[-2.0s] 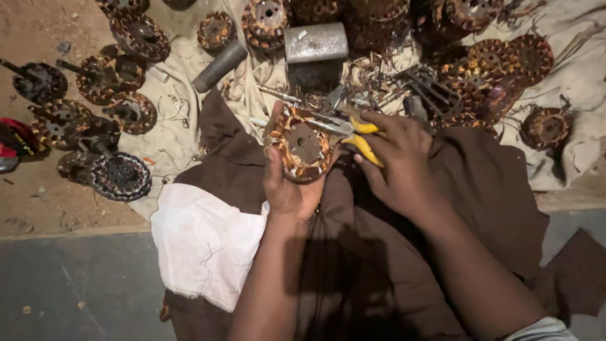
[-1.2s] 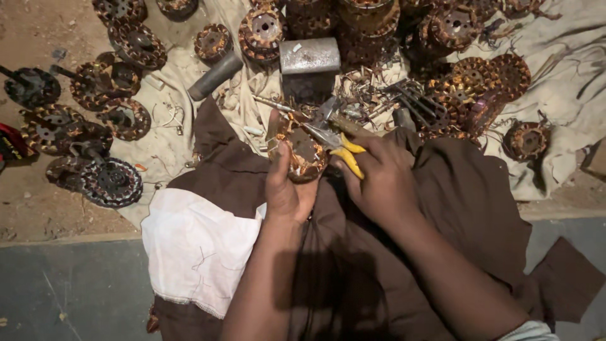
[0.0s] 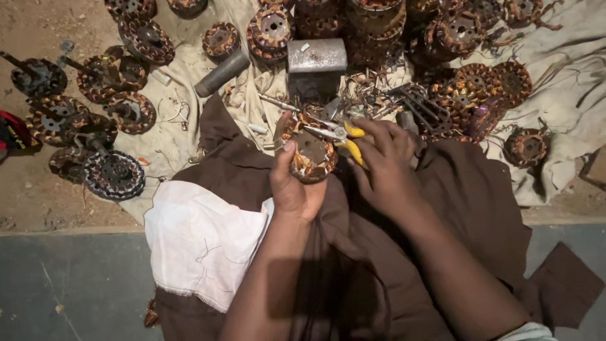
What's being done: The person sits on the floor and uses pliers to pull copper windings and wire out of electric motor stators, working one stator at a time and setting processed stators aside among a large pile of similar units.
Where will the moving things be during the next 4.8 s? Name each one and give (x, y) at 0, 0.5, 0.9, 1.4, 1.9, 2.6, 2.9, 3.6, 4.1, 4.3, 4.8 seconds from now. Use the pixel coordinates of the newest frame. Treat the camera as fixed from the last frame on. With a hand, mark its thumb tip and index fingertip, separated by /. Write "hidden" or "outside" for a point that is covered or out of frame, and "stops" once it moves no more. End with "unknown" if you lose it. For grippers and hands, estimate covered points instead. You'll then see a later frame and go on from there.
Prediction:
yellow-handled pliers: (343, 136) (343, 143) (350, 147) (398, 113) (359, 131) (343, 137) (346, 145) (347, 157) (347, 154) (347, 156) (359, 156)
left hand: (292, 145)/(291, 112) (301, 145)/(292, 111) (292, 155)/(299, 108) (289, 153)/(292, 120) (278, 145)/(292, 111) (292, 140)/(290, 107) (297, 142)/(296, 109) (293, 145)/(296, 105) (297, 146)/(298, 106) (298, 147)/(300, 106) (275, 145)/(297, 108)
right hand: (352, 164)/(352, 141) (343, 164)/(352, 150) (350, 163)/(356, 169) (398, 135)/(382, 126) (367, 163)/(366, 139) (359, 167)/(357, 144) (346, 163)/(354, 154) (368, 174)/(351, 179) (362, 173)/(346, 174) (362, 175)/(348, 174) (351, 168)/(350, 167)

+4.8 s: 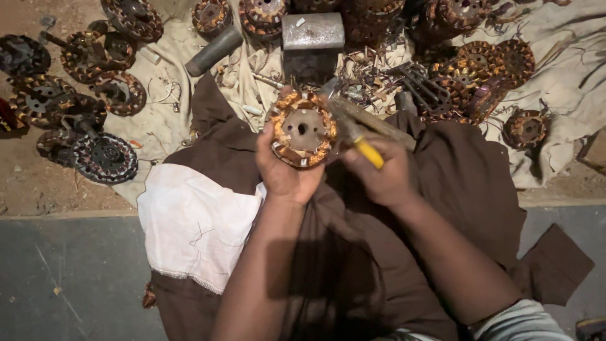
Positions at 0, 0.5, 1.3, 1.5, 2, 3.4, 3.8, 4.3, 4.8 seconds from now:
yellow-handled pliers: (356, 138) (341, 143) (342, 137) (340, 136) (379, 129) (339, 127) (338, 128) (343, 118) (345, 128)
left hand: (269, 126)/(292, 88) (278, 128)/(290, 87) (292, 130)/(295, 85) (290, 129)/(294, 83) (266, 123)/(283, 86) (286, 116)/(290, 87) stops
right hand: (347, 151)/(347, 150) (366, 163)/(351, 170) (350, 153)/(346, 167) (344, 151)/(343, 164) (360, 147)/(353, 149) (338, 145)/(343, 133) (346, 142)/(339, 153) (355, 147)/(354, 121) (346, 145)/(351, 131)

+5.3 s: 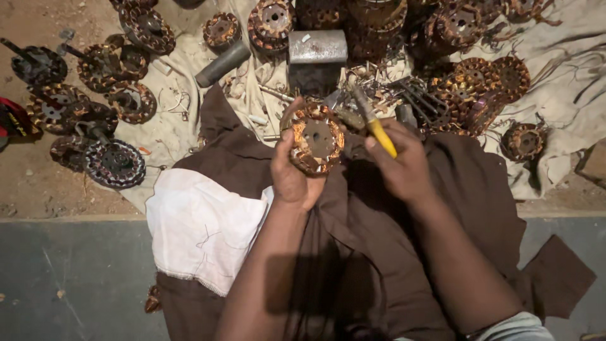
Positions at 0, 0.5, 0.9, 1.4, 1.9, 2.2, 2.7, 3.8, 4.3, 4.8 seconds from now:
round copper-wound motor stator: (314, 138) (312, 141) (311, 137) (305, 138) (308, 140) (308, 140) (313, 139) (313, 126) (308, 143) (309, 143)
yellow-handled pliers: (372, 122) (350, 144) (356, 146) (354, 136) (346, 148) (345, 148) (350, 144) (357, 122) (348, 130) (347, 139)
left hand: (288, 133)/(301, 99) (294, 135)/(299, 96) (283, 132)/(294, 97) (277, 134)/(290, 97) (287, 135)/(298, 96) (289, 135)/(300, 96) (292, 136)/(303, 96) (287, 132)/(288, 91) (263, 126)/(302, 101) (278, 134)/(302, 101)
right hand: (371, 142)/(365, 137) (363, 163)/(347, 161) (358, 164)/(357, 165) (366, 164)/(353, 164) (363, 168)/(349, 171) (357, 169)/(341, 166) (357, 160)/(353, 171) (362, 150)/(364, 129) (361, 151)/(360, 130) (343, 153)/(352, 140)

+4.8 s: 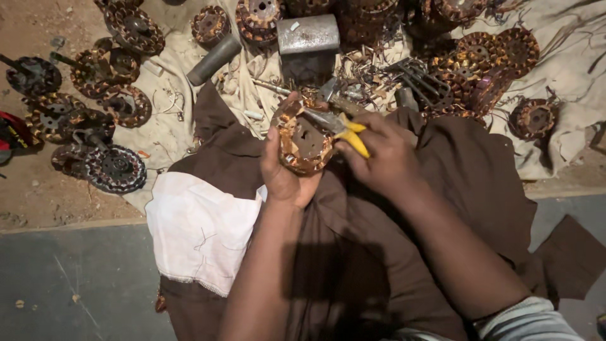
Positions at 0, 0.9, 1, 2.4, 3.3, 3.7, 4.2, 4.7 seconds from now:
round copper-wound motor stator: (303, 137) (296, 129) (305, 132) (296, 127) (283, 128) (286, 128) (294, 129) (287, 129)
yellow-handled pliers: (343, 130) (376, 94) (362, 103) (351, 117) (339, 118) (334, 127) (343, 123) (338, 121)
left hand: (270, 130)/(294, 94) (262, 126)/(267, 102) (298, 129)/(277, 101) (255, 142)/(265, 101) (277, 134)/(259, 97) (283, 131)/(261, 96) (278, 137)/(278, 98) (290, 135)/(262, 95)
right hand: (339, 144)/(348, 131) (370, 119)/(363, 109) (351, 150)/(351, 119) (362, 147)/(359, 124) (356, 145)/(352, 117) (341, 150)/(350, 134) (344, 144)/(345, 126) (346, 148)/(347, 122)

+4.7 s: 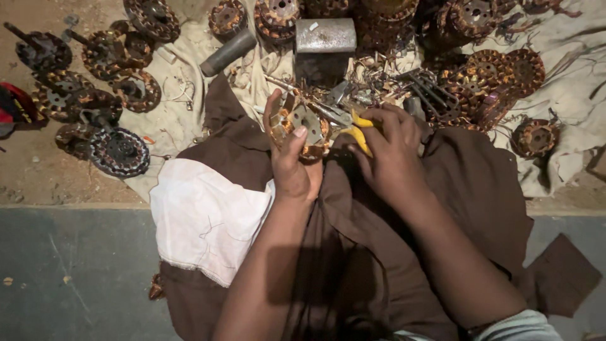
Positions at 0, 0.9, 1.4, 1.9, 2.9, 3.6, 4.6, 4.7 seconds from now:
round copper-wound motor stator: (299, 126) (300, 125) (299, 122) (311, 139) (292, 120) (300, 126) stops
yellow-handled pliers: (348, 123) (349, 129) (347, 135) (367, 175) (345, 133) (354, 132) (352, 126) (350, 131)
left hand: (302, 131)/(277, 90) (300, 130)/(280, 89) (292, 142)/(285, 83) (272, 155)/(304, 84) (300, 129)/(267, 85) (264, 128)/(289, 90) (265, 126)/(278, 96) (287, 127)/(280, 96)
right hand: (354, 150)/(358, 124) (347, 145)/(354, 136) (361, 148)/(342, 156) (393, 174)/(372, 192) (354, 164)/(353, 139) (364, 143)/(352, 157) (363, 160)/(365, 134) (356, 160)/(359, 139)

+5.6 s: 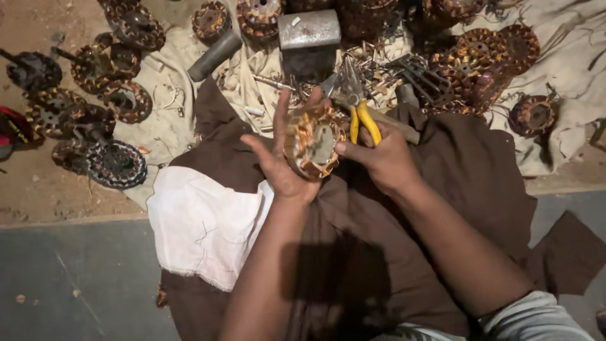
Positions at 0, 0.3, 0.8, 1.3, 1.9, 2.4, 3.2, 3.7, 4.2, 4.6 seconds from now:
round copper-wound motor stator: (314, 142) (325, 140) (293, 127) (292, 129) (288, 128) (282, 125) (278, 124) (279, 125) (275, 123) (282, 117)
yellow-handled pliers: (358, 104) (372, 96) (345, 112) (339, 122) (347, 123) (345, 121) (334, 133) (349, 135) (336, 121) (333, 131)
left hand: (245, 138)/(294, 95) (295, 129)/(318, 97) (261, 123)/(275, 93) (278, 125)/(276, 94) (249, 130)/(279, 90) (254, 125)/(253, 93) (266, 125)/(251, 93) (242, 128)/(255, 85) (244, 132)/(244, 96) (282, 119)/(251, 88)
right hand: (338, 147)/(346, 128) (355, 130)/(355, 117) (357, 141)/(356, 116) (342, 142)/(351, 128) (360, 136)/(343, 143) (359, 150)/(354, 128) (337, 154)/(342, 139) (360, 143)/(349, 159) (342, 146)/(346, 126) (334, 148)/(340, 133)

